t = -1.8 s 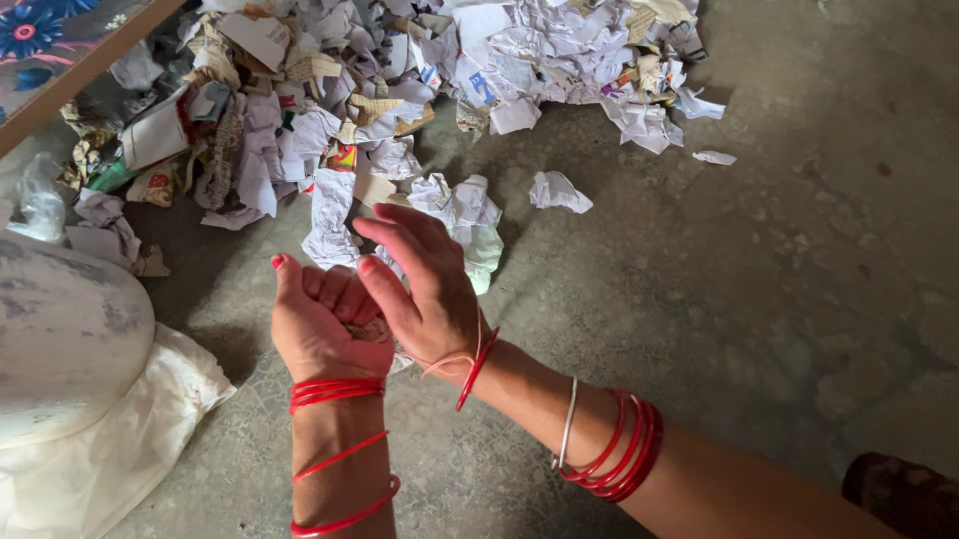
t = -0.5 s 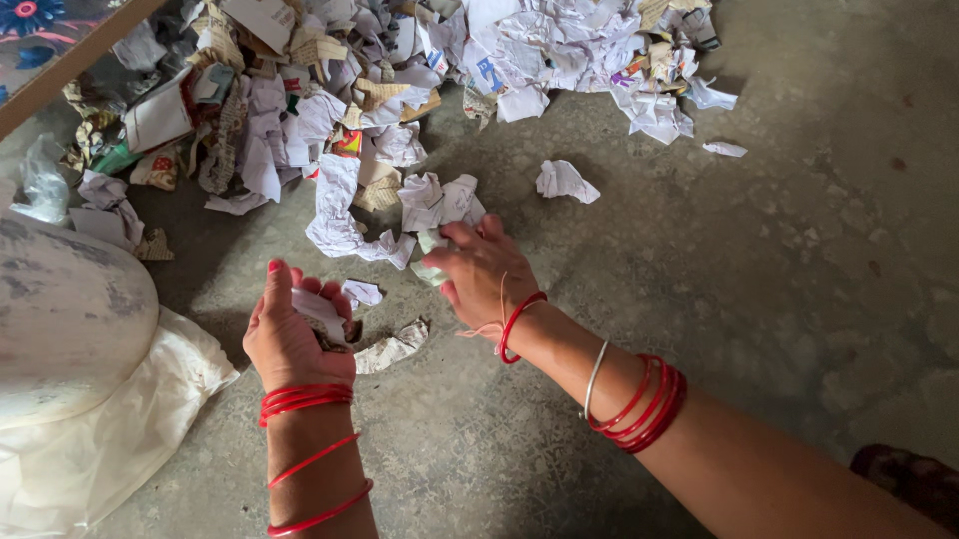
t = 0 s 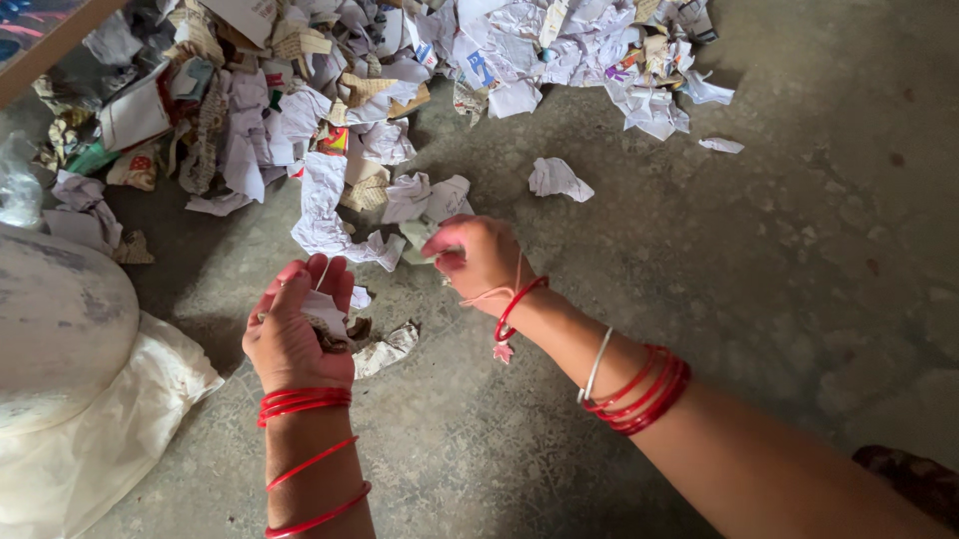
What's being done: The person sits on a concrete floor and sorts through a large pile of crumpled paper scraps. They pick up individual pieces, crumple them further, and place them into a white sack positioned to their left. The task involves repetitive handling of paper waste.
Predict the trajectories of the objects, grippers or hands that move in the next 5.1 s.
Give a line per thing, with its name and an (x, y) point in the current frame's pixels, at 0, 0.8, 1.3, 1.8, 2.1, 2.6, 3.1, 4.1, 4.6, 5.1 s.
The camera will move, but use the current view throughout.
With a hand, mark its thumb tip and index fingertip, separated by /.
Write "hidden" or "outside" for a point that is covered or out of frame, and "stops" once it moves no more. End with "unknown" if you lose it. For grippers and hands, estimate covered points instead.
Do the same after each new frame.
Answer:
wad of mixed paper scraps: (327, 319) (347, 288) (335, 285) (336, 305) (320, 333) (311, 296) (353, 304) (336, 330) (264, 340) (128, 325)
pale green paper scrap: (420, 241) (357, 266) hidden hidden hidden hidden hidden hidden hidden hidden
left hand: (303, 273)/(297, 269) (320, 241)/(322, 239) (328, 250)/(307, 256) (271, 259)/(320, 264) (280, 246)/(313, 215) (284, 253)/(317, 205) (322, 240)/(353, 213) (265, 259)/(289, 292) (142, 262)/(181, 320) outside/(49, 257)
right hand: (442, 260)/(425, 251) (376, 272)/(355, 220) (354, 290)/(339, 242) (318, 253)/(337, 251) (283, 277)/(265, 260) (353, 269)/(267, 227) (348, 212)/(320, 148) (326, 278)/(320, 240) (325, 261)/(318, 233) (133, 351)/(102, 265)

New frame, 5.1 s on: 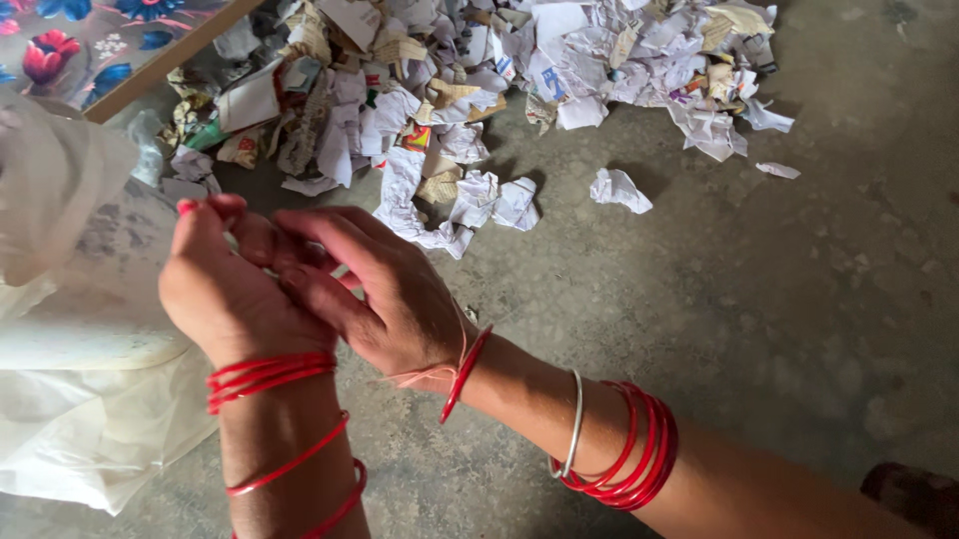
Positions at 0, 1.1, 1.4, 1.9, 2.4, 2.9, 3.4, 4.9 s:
wad of mixed paper scraps: (273, 273) (21, 167) outside outside outside outside outside outside
left hand: (195, 200)/(232, 210) outside outside outside outside outside unknown
right hand: (297, 280)/(283, 214) (141, 189)/(8, 161) outside outside outside outside outside outside

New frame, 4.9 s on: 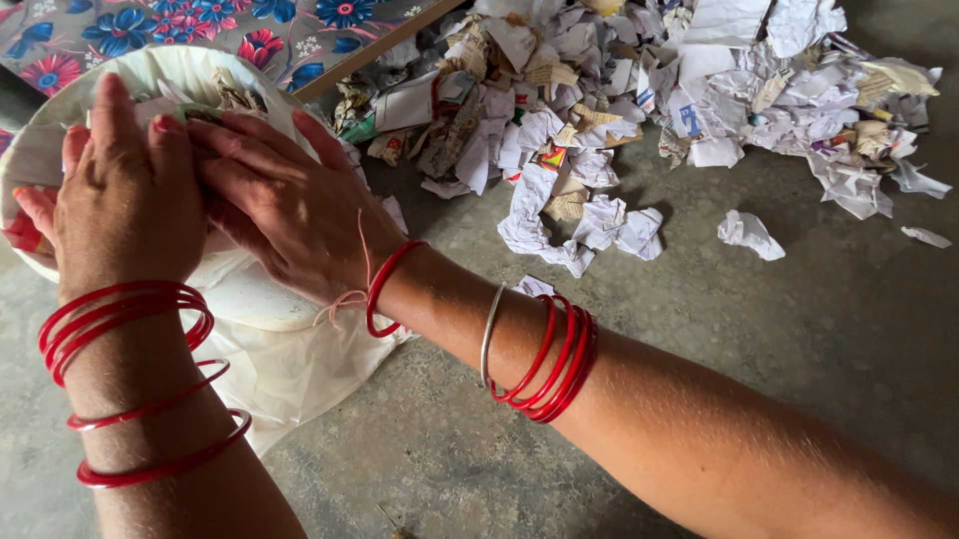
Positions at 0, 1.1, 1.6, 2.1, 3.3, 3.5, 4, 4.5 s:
bunch of crumpled white paper: (529, 219) (529, 219) (529, 219) (529, 219) (549, 233) (548, 234) (559, 247) (549, 259)
crumpled white paper scrap: (749, 234) (749, 234) (749, 234) (749, 234) (749, 234) (732, 220) (632, 241) hidden
left hand: (159, 120)/(120, 84) (131, 151)/(75, 87) (143, 158)/(48, 79) (389, 189)/(352, 123) (515, 255)/(446, 234) (537, 265)/(480, 230) (546, 278)/(520, 245) (534, 279)/(524, 254)
right hand: (214, 211)/(187, 147) (226, 216)/(176, 144) (271, 227)/(218, 154) (439, 238)/(416, 180) (657, 260)/(690, 210) (658, 260)/(682, 217) (591, 298)/(600, 236) (560, 306)/(520, 232)

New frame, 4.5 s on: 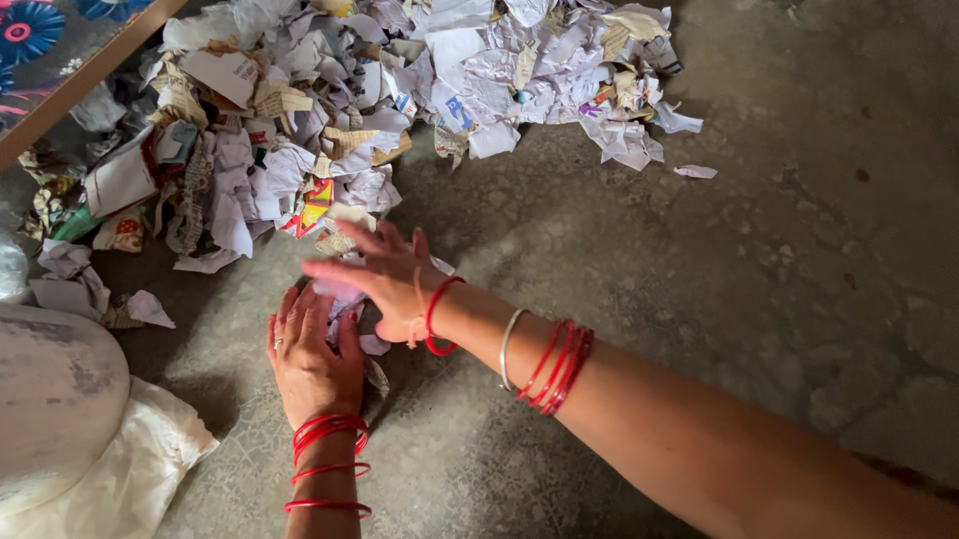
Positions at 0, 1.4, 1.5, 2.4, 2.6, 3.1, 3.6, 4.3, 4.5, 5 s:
bunch of crumpled white paper: (348, 296) (363, 324) (363, 321) (365, 312) (365, 312) (359, 308) (327, 310) (308, 328) (318, 324) (337, 333)
left hand: (348, 316)/(327, 291) (410, 367)/(322, 324) (401, 358)/(325, 322) (348, 335)/(335, 323) (349, 335)/(335, 322) (347, 324)/(335, 315) (275, 286)/(311, 291) (268, 294)/(309, 253) (299, 283)/(322, 250) (293, 268)/(317, 240)
right hand: (390, 333)/(313, 268) (388, 316)/(360, 299) (386, 317)/(359, 300) (393, 321)/(363, 299) (393, 319)/(367, 301) (385, 302)/(374, 296) (338, 301)/(334, 288) (302, 287)/(320, 291) (306, 281)/(316, 271) (300, 279)/(307, 264)

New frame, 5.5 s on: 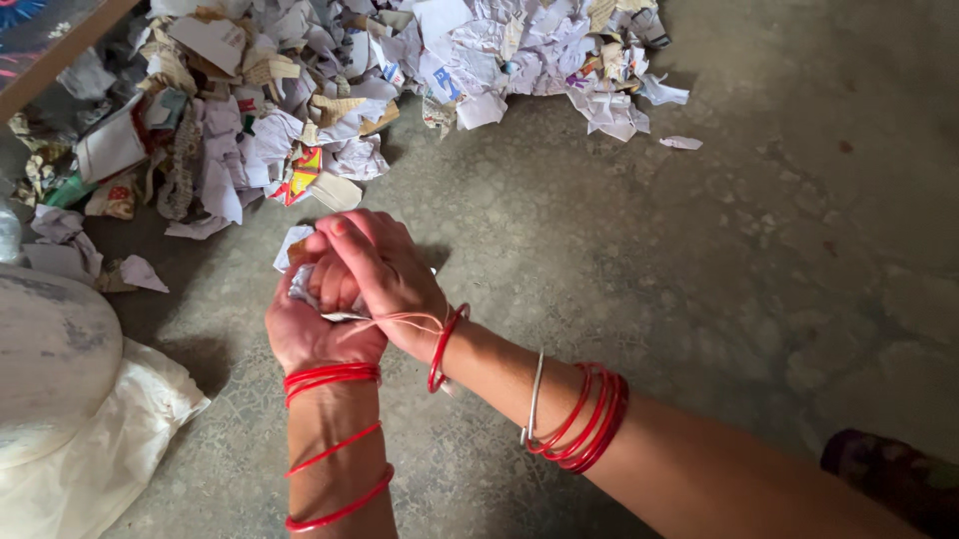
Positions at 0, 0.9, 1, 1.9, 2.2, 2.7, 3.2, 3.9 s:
bunch of crumpled white paper: (318, 295) (359, 325) (348, 329) (268, 361) (268, 362) (270, 364) (279, 363) (285, 356)
small bunch of white and brown scraps: (297, 249) (297, 249) (297, 249) (297, 249) (297, 249) (297, 249) (295, 234) (281, 228)
left hand: (296, 245)/(304, 258) (313, 248)/(342, 215) (315, 248)/(344, 218) (218, 311)/(245, 343) (240, 322)/(253, 320) (255, 340)/(259, 327) (268, 341)/(270, 331) (273, 335)/(273, 324)
right hand: (336, 228)/(323, 233) (307, 237)/(304, 216) (308, 242)/(307, 225) (403, 305)/(389, 256) (400, 316)/(381, 244) (349, 342)/(316, 258) (319, 311)/(275, 259) (304, 285)/(289, 268)

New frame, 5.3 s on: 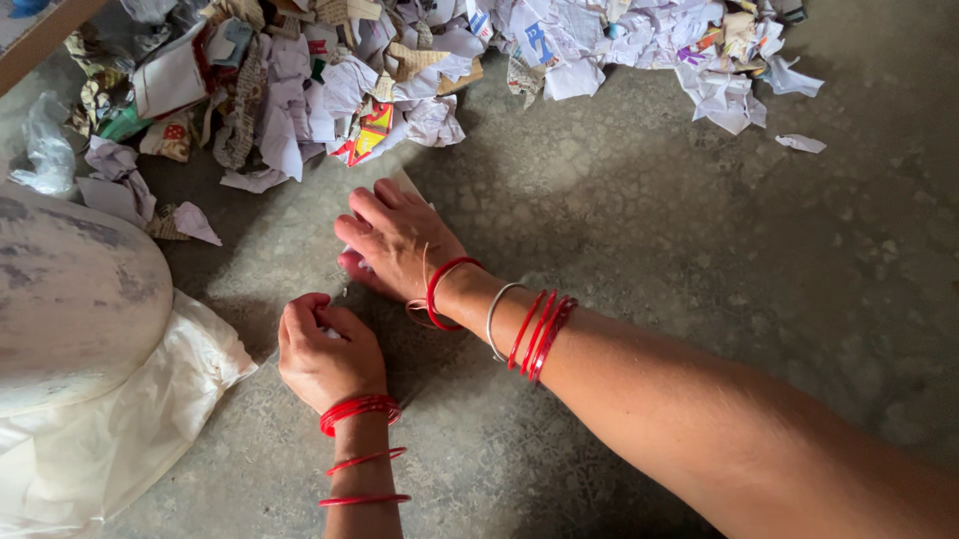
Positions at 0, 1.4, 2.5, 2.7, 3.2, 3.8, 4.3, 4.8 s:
bunch of crumpled white paper: (330, 331) (337, 312) (300, 336) (369, 344) (357, 335) (334, 357) (318, 373) (325, 399)
small bunch of white and brown scraps: (357, 255) hidden (385, 245) (378, 281) (358, 344) hidden hidden hidden
cream card piece: (408, 187) (449, 231) (445, 289) (445, 289) (445, 289) (445, 289) (445, 289) (389, 296)
left hand: (321, 311)/(324, 302) (344, 284)/(325, 290) (318, 293)/(323, 296) (330, 293)/(340, 280) (317, 283)/(362, 260) (332, 290)/(366, 252) (285, 312)/(296, 351) (289, 335)/(300, 370)
right hand: (347, 258)/(356, 234) (345, 254)/(374, 256) (342, 230)/(374, 249) (335, 254)/(350, 287) (340, 273)/(345, 282) (346, 269)/(339, 232) (421, 278)/(435, 208) (405, 306)/(362, 260)

